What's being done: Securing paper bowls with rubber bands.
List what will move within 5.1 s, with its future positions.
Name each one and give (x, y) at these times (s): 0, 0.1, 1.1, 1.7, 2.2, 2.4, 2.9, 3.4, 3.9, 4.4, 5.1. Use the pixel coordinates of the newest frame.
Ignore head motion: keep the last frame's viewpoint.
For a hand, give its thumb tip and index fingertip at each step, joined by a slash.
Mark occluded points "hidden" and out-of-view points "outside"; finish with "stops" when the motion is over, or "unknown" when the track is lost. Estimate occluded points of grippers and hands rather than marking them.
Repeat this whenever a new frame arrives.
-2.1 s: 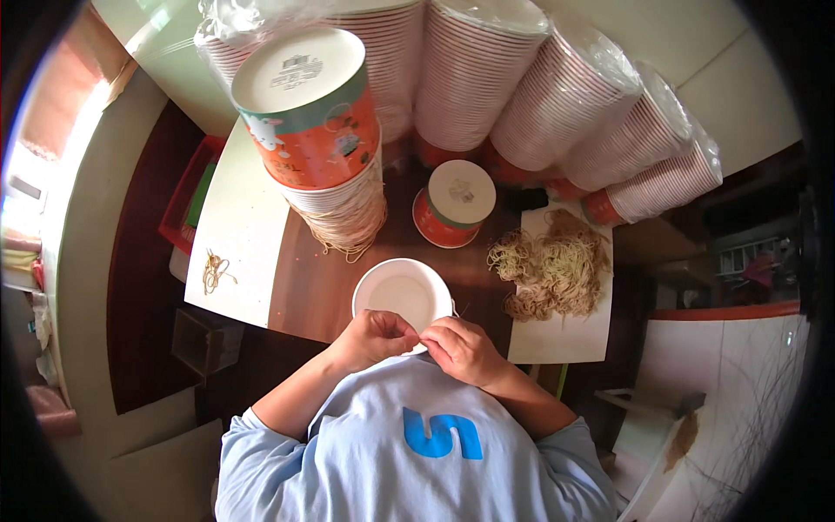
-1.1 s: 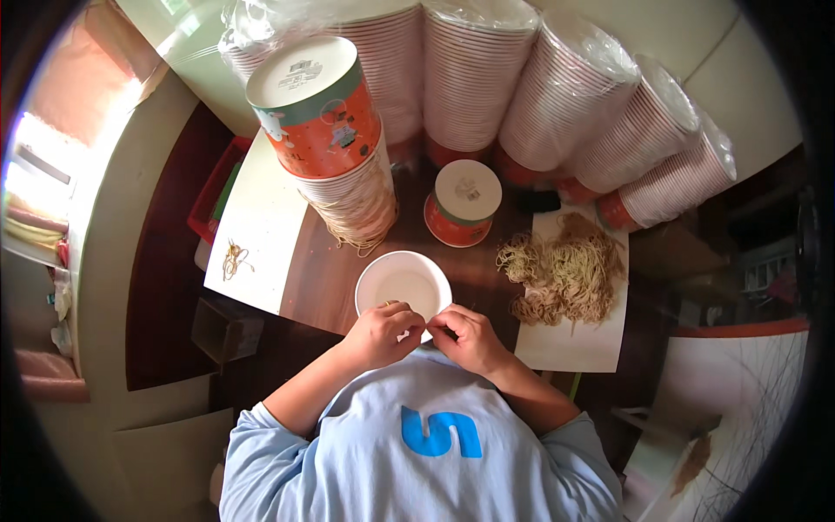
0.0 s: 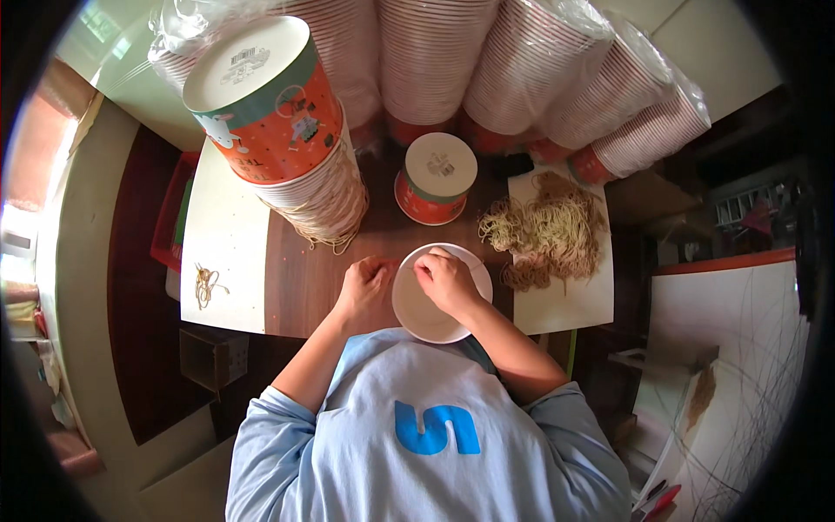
orange printed paper bucket with white interior: (437, 303) (438, 304) (444, 265) (457, 250) (450, 246) (450, 246) (435, 244) (426, 246) stops
tan elastic string: hidden hidden (430, 271) (417, 285) (422, 293) (424, 291) (416, 296) (416, 297) (416, 298) stops
left hand: (387, 266)/(393, 264) (389, 264)/(397, 262) (385, 272)/(394, 276) (407, 293)/(412, 295) (415, 311)/(414, 299) (418, 312)/(422, 291) (414, 303)/(413, 297) (414, 300)/(421, 304) (413, 303)/(410, 307) stops
right hand: (419, 270)/(420, 270) (418, 269)/(420, 271) (464, 276)/(467, 265) (419, 315)/(421, 310) (422, 307)/(422, 303) (421, 311)/(419, 306) (425, 303)/(426, 297) (424, 300)/(414, 296) stops

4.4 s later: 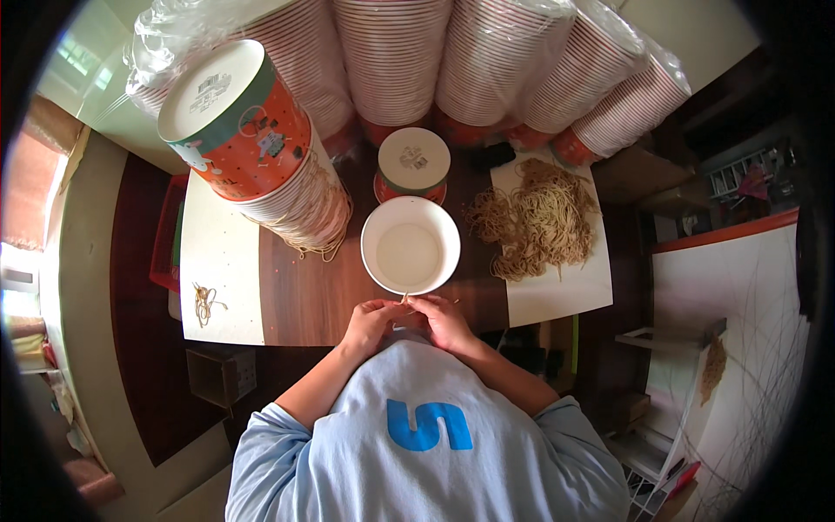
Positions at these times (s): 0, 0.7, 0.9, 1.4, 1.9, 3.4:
left hand: (402, 304)/(401, 309) (404, 305)/(400, 303) (403, 312)/(399, 301) (402, 313)/(402, 303) (399, 310)/(399, 305) (401, 331)/(403, 329)
right hand: (412, 298)/(403, 302) (413, 299)/(405, 301) (414, 297)/(406, 300) (414, 298)/(406, 301) (411, 294)/(403, 296) (407, 316)/(406, 311)

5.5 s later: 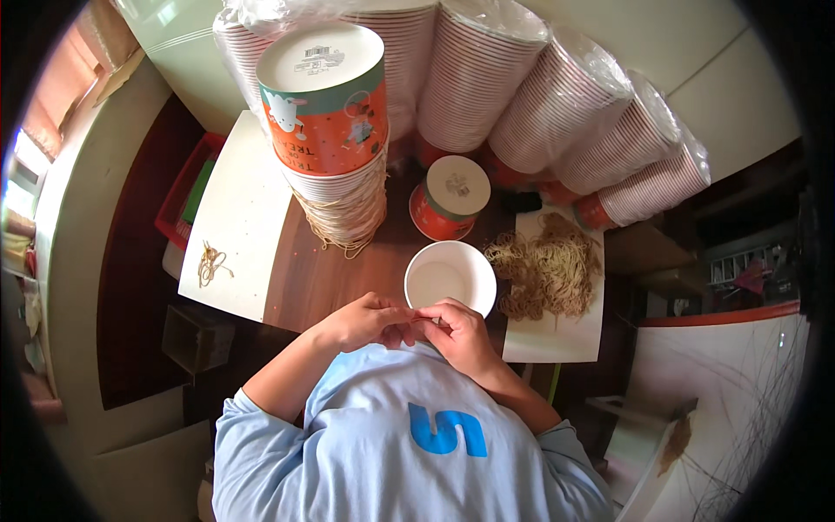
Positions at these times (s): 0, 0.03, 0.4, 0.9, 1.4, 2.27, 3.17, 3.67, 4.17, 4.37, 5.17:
orange printed paper bucket with white interior: (449, 278) (449, 278) (449, 278) (449, 278) (449, 278) (459, 291) (465, 278) (476, 278) (475, 286) (471, 288) (458, 270)
tan elastic string: hidden hidden hidden (419, 304) (420, 286) (420, 262) (432, 323) (413, 307) (456, 279) (461, 276) (439, 261)
left hand: (414, 314)/(413, 333) (412, 310)/(414, 331) (413, 315)/(415, 329) (415, 313)/(416, 310) (405, 250)/(408, 242) (412, 263)/(421, 254) (404, 330)/(410, 329) (416, 324)/(419, 322) (409, 323)/(412, 320) (402, 325)/(401, 322) (404, 324)/(402, 321)
right hand: (422, 328)/(418, 310) (423, 326)/(419, 311) (427, 321)/(423, 314) (429, 306)/(430, 302) (432, 257)/(432, 259) (425, 259)/(425, 261) (440, 333)/(442, 325) (421, 300)/(424, 293) (425, 322)/(426, 319) (423, 332)/(426, 330) (415, 327)/(410, 324)

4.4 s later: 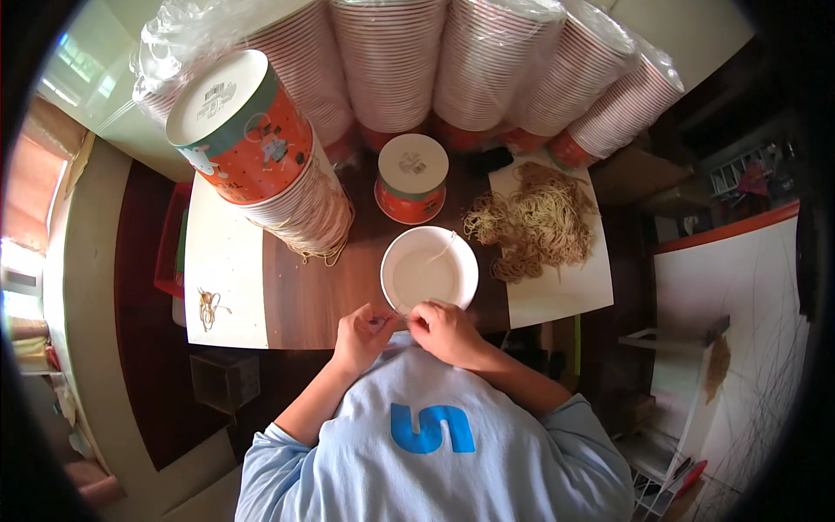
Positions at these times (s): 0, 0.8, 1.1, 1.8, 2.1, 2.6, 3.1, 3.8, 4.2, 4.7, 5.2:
orange printed paper bucket with white interior: (429, 273) (417, 256) (412, 255) (413, 252) (413, 253) (413, 253) (411, 254) (397, 262) (395, 263) (392, 270) (395, 274)
tan elastic string: (438, 256) (416, 245) (411, 245) (408, 259) (408, 259) (409, 260) (408, 260) (392, 275) (389, 273) (382, 281) (410, 286)
left hand: (392, 320)/(391, 317) (396, 317)/(393, 315) (396, 317)/(394, 315) (397, 319)/(397, 314) (400, 322)/(397, 313) (399, 318)/(396, 314) (394, 315)/(395, 316) (398, 319)/(402, 325) (398, 329)/(399, 331) (381, 319)/(382, 323) (411, 344)/(415, 337)
right hand: (414, 322)/(417, 319) (409, 318)/(404, 315) (409, 312)/(397, 313) (412, 308)/(399, 310) (411, 307)/(399, 310) (410, 310)/(399, 311) (412, 306)/(408, 306) (419, 309)/(421, 308) (406, 329)/(403, 322) (408, 325)/(411, 317) (424, 238)/(429, 229)

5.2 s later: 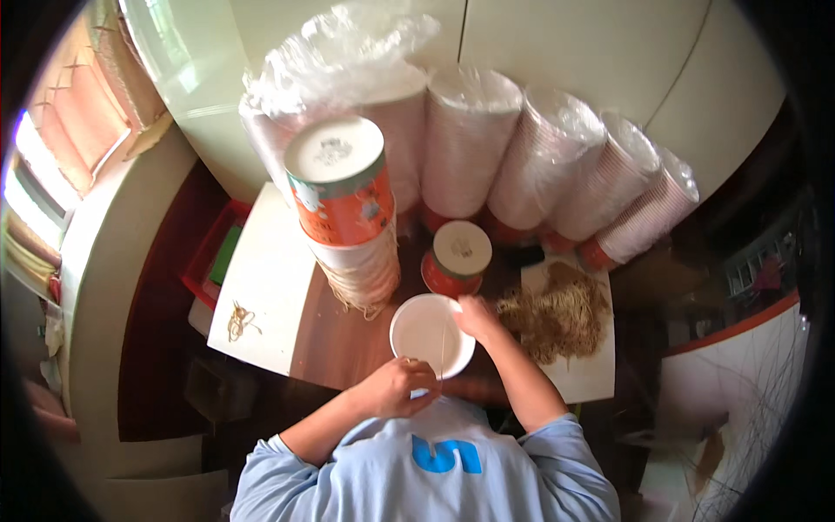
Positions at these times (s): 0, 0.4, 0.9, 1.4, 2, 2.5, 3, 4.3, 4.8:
orange printed paper bucket with white interior: (432, 335) (391, 324) (297, 149) (341, 182) stops
orange printed paper bucket with white interior: (457, 258) (457, 258) (457, 258) (457, 258) (452, 280) (424, 343) (430, 357) (432, 342) (432, 342)
tan elastic string: hidden hidden hidden hidden hidden hidden hidden (505, 299) (489, 341)
left hand: (433, 395)/(437, 389) (366, 377)/(329, 297) (303, 222)/(235, 141) (341, 241)/(297, 194) (406, 327)/(404, 319) (386, 334)/(378, 314) (390, 354)/(389, 331) (477, 351)/(481, 316) (462, 351)/(467, 358)
right hand: (455, 314)/(461, 308) (463, 328)/(463, 301) (376, 170)/(378, 119) (397, 219)/(395, 193) (464, 296)/(474, 290) (473, 352)/(467, 348) (518, 292)/(524, 297) (535, 285)/(525, 289) (528, 300)/(519, 307)

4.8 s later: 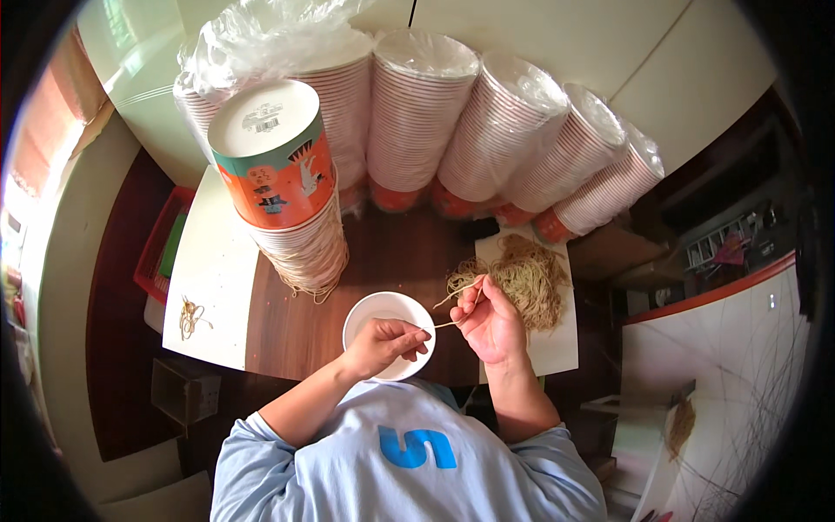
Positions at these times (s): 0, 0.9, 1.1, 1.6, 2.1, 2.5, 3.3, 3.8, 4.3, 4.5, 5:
orange printed paper bucket with white interior: (389, 329) (389, 329) (389, 329) (389, 329) (389, 329) (385, 338) (400, 337) (401, 337) (412, 317) (408, 313) (412, 304)
tan elastic string: (450, 322) (406, 350) (404, 348) (399, 356) (392, 352) (391, 306) (434, 318) (435, 317) (370, 311) (377, 317) (376, 334)
left hand: (421, 334)/(428, 341) (392, 348)/(401, 359) (390, 345)/(401, 358) (394, 361)/(393, 362) (384, 358)/(389, 353) (362, 303)/(364, 291) (355, 315)/(360, 311) (356, 311)/(361, 307) (363, 314)/(369, 310) (356, 320)/(362, 321) (366, 338)/(373, 345)
right hand: (490, 278)/(481, 287) (409, 353)/(407, 347) (412, 349)/(410, 345) (406, 358)/(406, 353) (399, 355)/(400, 348) (389, 308)/(390, 309) (379, 313)/(382, 314) (377, 311)/(379, 311) (373, 311)/(374, 307) (389, 316)/(396, 310) (383, 367)/(382, 364)

